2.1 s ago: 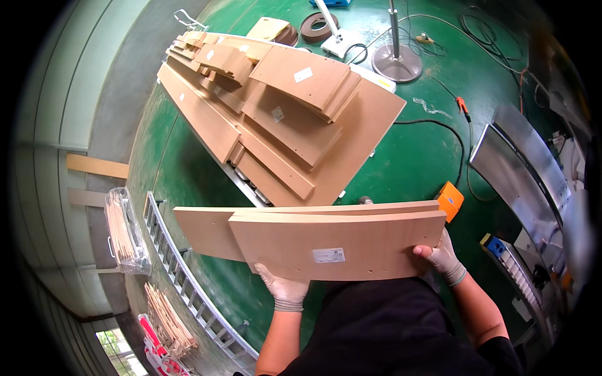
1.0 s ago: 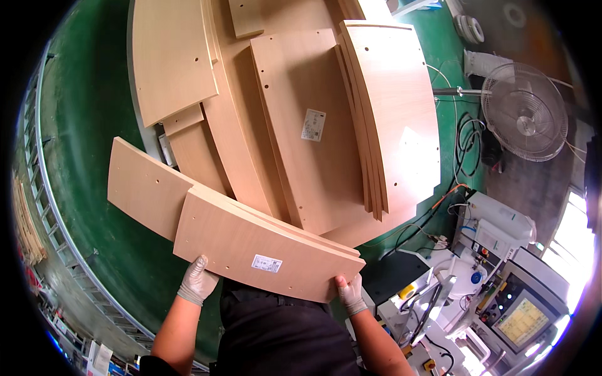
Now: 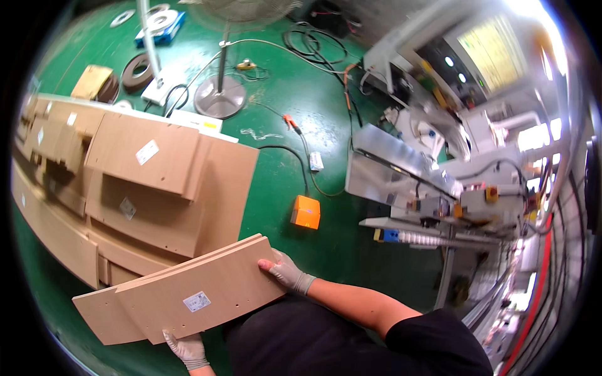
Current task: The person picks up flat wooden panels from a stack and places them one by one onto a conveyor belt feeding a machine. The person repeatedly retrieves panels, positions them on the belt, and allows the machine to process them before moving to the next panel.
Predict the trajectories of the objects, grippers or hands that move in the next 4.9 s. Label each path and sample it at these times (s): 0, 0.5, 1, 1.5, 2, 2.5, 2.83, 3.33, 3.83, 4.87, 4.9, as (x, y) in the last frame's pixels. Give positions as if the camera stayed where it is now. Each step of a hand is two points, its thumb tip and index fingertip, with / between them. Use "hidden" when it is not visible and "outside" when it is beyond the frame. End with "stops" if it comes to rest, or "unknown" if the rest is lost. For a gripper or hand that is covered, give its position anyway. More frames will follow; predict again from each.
bundle of long wooden panels: (181, 293) (280, 270) (359, 251) (394, 279) (401, 298) (396, 317) (423, 320) (442, 305) (437, 294) (435, 286) (436, 286)
left hand: (162, 332)/(169, 311) (244, 315)/(237, 277) (366, 274)/(358, 256) (413, 284)/(404, 278) (428, 318)/(421, 306) (418, 334)/(409, 327) (432, 318)/(423, 319) (441, 299)/(435, 302) (441, 290)/(434, 292) (452, 253)/(444, 254) (452, 253)/(444, 254)
right hand: (259, 262)/(255, 253) (388, 287)/(369, 268) (411, 325)/(404, 310) (378, 369)/(373, 357) outside/(362, 369) outside/(361, 373) outside/(381, 368) (423, 355)/(418, 348) (430, 333)/(428, 337) (440, 299)/(441, 308) (440, 299)/(441, 308)

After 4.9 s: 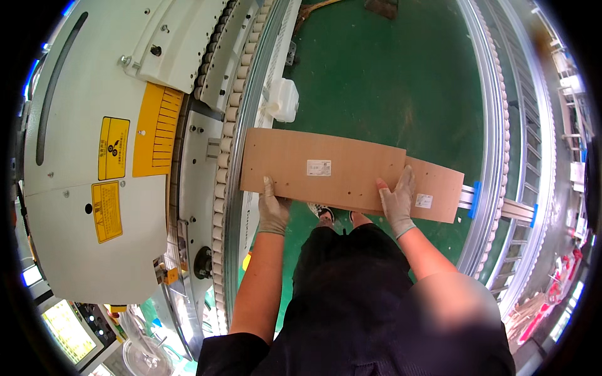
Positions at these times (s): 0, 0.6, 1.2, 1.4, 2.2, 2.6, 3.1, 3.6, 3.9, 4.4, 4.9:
bundle of long wooden panels: (349, 174) (362, 176) (377, 186) (257, 320) stops
left hand: (262, 176)/(274, 168) (271, 178)/(281, 170) (306, 201)/(306, 197) (340, 269)/(332, 261) (318, 354)/(321, 359) (285, 375)/(287, 372) outside outside outside outside outside
right hand: (379, 182)/(408, 167) (440, 198)/(458, 185) (440, 203)/(457, 189) (412, 233)/(422, 216) (268, 358)/(264, 358) (230, 357)/(225, 356) (227, 345)/(228, 341) (225, 338)/(226, 333) (224, 335)/(225, 331) (223, 340)/(225, 335) outside

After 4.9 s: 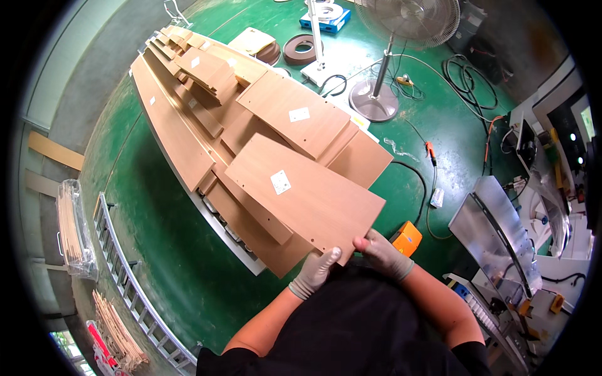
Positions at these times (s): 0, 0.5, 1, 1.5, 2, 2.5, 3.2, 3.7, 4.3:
wide wooden panel with white label: (303, 194) (397, 186) (497, 253) (510, 274) (519, 297) (529, 312) (535, 325) hidden hidden
left hand: (336, 247)/(344, 237) (286, 158)/(303, 149) (426, 216)/(427, 196) (441, 249)/(461, 221) (479, 262)/(487, 250) (477, 257)/(484, 250) (477, 267)/(480, 261) (295, 216)/(280, 212) (308, 206)/(283, 175)
right hand: (354, 243)/(343, 225) (444, 268)/(435, 241) (490, 297)/(489, 288) (488, 283)/(477, 270) (511, 309)/(493, 303) (502, 314)/(501, 308) (502, 292)/(508, 291) (473, 268)/(490, 256) (475, 271)/(494, 258)

